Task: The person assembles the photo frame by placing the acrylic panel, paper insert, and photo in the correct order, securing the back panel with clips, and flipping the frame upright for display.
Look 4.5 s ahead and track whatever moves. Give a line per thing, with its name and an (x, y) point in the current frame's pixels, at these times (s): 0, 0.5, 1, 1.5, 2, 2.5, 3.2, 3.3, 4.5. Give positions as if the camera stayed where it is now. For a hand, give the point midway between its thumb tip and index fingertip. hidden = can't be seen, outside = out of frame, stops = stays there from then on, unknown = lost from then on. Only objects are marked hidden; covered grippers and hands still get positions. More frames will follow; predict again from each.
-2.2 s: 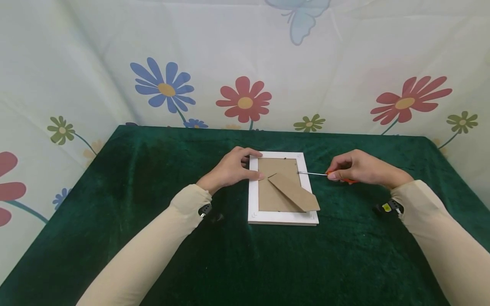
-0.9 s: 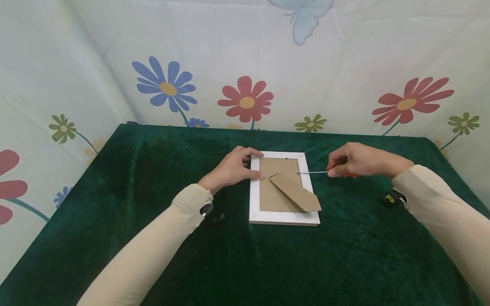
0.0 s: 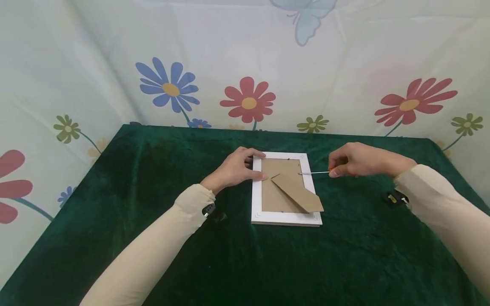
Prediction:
orange-handled screwdriver: (329, 172) (329, 171) (315, 163) (311, 157) (316, 159) (316, 160) (317, 164) stops
right hand: (322, 175) (321, 173) (308, 165) (304, 161) (308, 159) (308, 161) (311, 164) stops

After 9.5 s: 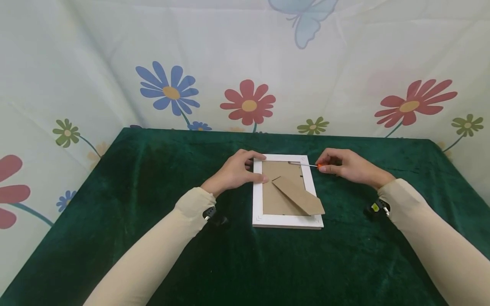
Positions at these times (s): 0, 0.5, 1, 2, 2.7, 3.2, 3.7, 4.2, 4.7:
orange-handled screwdriver: (318, 166) (319, 167) (319, 166) (319, 165) (316, 161) (298, 163) (294, 167) stops
right hand: (311, 167) (313, 169) (313, 169) (312, 169) (309, 164) (293, 166) (289, 168) stops

